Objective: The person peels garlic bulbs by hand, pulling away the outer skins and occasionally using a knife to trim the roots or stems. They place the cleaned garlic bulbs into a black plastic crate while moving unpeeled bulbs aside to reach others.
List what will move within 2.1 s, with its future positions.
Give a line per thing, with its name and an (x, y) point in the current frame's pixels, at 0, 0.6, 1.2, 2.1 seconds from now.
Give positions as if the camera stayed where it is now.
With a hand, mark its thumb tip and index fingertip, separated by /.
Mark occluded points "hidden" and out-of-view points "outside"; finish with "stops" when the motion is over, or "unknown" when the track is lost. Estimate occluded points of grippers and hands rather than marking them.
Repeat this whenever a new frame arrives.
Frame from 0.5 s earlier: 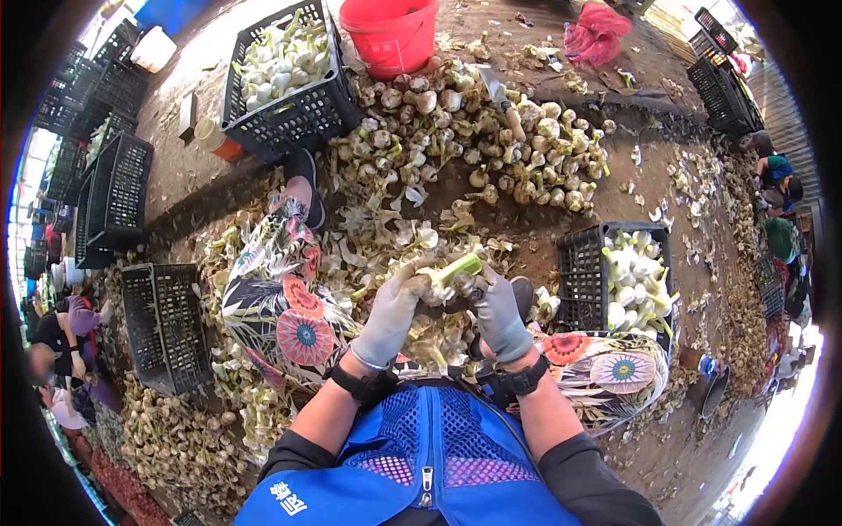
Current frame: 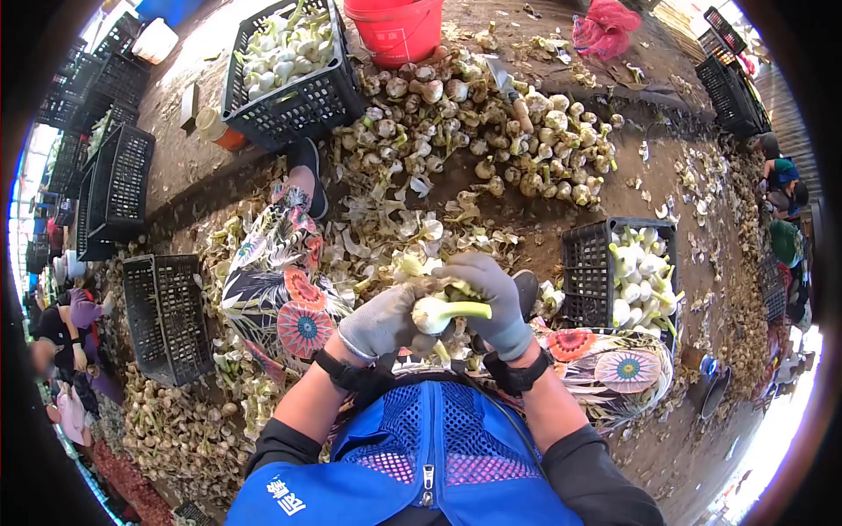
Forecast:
garlic bulb with green stem: (441, 313) (493, 265) (467, 276) (452, 279)
left hand: (421, 275)/(452, 297) (447, 337)/(442, 319) (442, 290)/(448, 265) (433, 271)/(445, 259)
right hand: (452, 287)/(446, 263) (510, 261)/(505, 253) (477, 281)/(477, 260) (477, 288)/(459, 263)

